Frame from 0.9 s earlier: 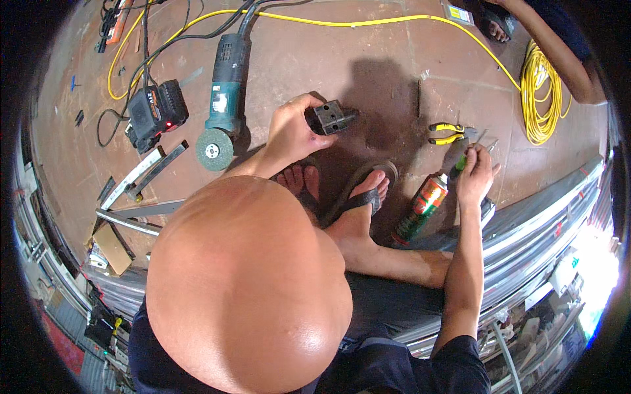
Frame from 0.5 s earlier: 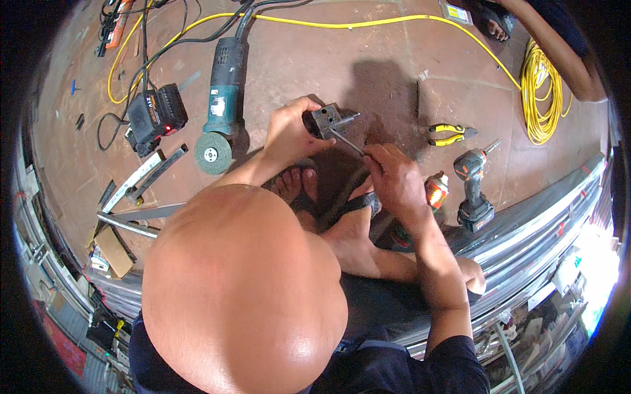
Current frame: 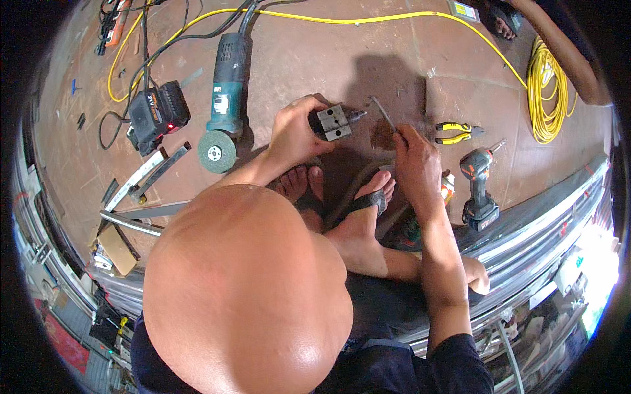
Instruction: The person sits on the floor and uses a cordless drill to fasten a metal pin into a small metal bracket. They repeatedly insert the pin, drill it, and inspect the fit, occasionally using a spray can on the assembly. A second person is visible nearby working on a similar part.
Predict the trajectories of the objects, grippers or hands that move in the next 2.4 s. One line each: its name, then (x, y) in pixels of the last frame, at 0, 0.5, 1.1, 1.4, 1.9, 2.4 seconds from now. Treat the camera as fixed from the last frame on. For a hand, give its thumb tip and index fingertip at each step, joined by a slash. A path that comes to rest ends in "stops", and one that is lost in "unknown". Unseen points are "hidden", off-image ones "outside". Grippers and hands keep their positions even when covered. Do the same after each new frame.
small metal bracket with pin: (333, 122) (333, 126) (331, 128) (331, 128) (333, 127) (365, 43)
green-handled screwdriver: (392, 127) (357, 149) (406, 139) stops
gray and orange cordless drill: (479, 183) (479, 183) (479, 183) (479, 183) (483, 173) (435, 232)
left hand: (334, 137)/(326, 110) (327, 139)/(321, 112) (333, 141)/(323, 111) (325, 143)/(319, 109) (325, 144)/(320, 110) (337, 132)/(317, 80)
right hand: (391, 140)/(392, 134) (368, 149)/(369, 141) (442, 155)/(447, 143) (485, 192)/(503, 174) (470, 176)/(493, 153) (432, 243)/(442, 193)

